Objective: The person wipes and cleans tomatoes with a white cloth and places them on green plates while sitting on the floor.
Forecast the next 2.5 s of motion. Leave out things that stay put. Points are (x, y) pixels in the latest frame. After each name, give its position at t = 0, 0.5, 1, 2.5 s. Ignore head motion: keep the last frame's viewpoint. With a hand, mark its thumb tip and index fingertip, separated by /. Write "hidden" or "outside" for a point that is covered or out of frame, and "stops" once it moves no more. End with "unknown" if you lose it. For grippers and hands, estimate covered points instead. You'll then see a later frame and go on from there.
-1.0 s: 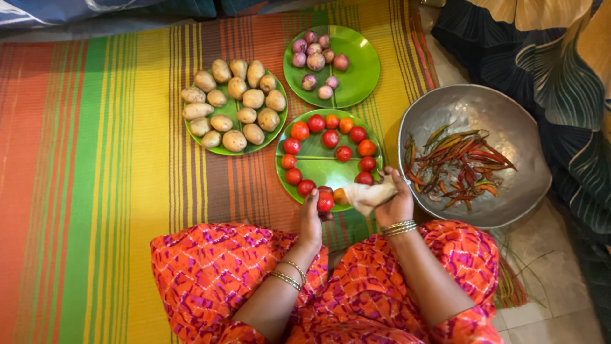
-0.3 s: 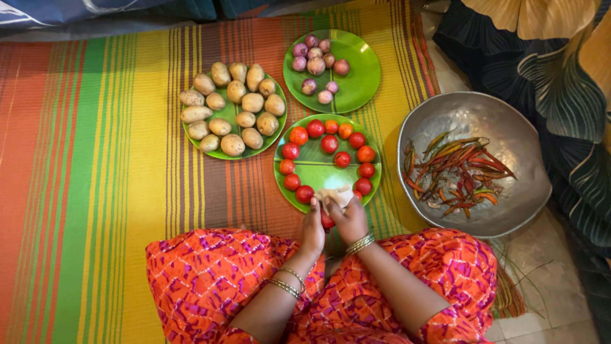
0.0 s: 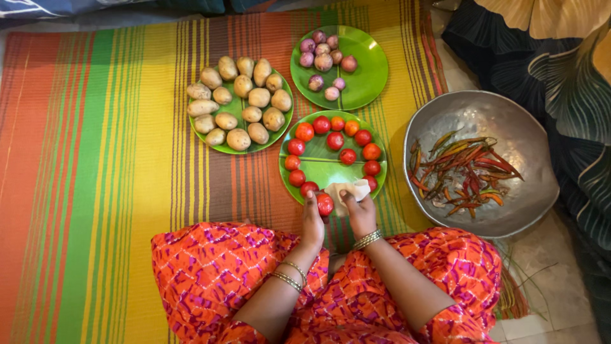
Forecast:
white cloth: (348, 192) (343, 198) (360, 188) (352, 190)
orange-red tomato: hidden hidden (342, 209) (327, 201)
left hand: (307, 195)/(323, 194) (327, 199)/(334, 195) (347, 214)/(344, 202) (313, 192)/(326, 186)
right hand: (343, 192)/(342, 187) (331, 202)/(330, 197) (348, 188)/(343, 192) (338, 194)/(332, 189)

